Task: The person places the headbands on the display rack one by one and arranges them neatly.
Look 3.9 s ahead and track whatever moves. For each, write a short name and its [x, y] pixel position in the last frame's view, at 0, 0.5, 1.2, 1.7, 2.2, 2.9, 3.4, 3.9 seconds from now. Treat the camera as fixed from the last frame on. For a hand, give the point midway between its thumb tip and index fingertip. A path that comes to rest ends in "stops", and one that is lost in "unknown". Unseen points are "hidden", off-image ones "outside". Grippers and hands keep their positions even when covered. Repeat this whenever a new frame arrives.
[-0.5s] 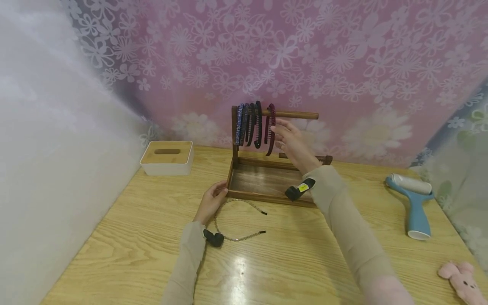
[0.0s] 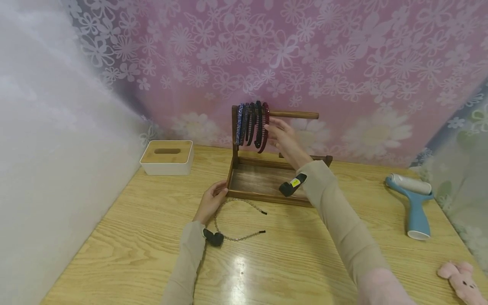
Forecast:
thin gold beaded headband: [231, 220] [231, 220] [231, 220] [231, 220] [233, 224] [257, 224] [281, 214] [310, 204]

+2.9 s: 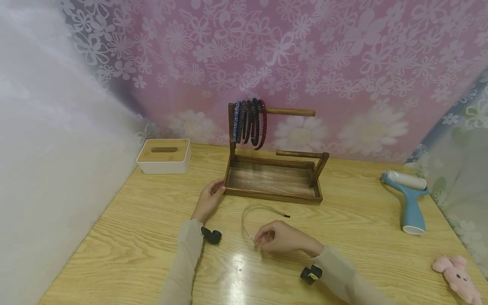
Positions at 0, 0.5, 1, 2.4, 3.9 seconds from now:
thin gold beaded headband: [255, 222] [279, 211] [307, 201] [326, 136] [268, 125]
right hand: [264, 245] [289, 229] [318, 212] [335, 146] [274, 128]

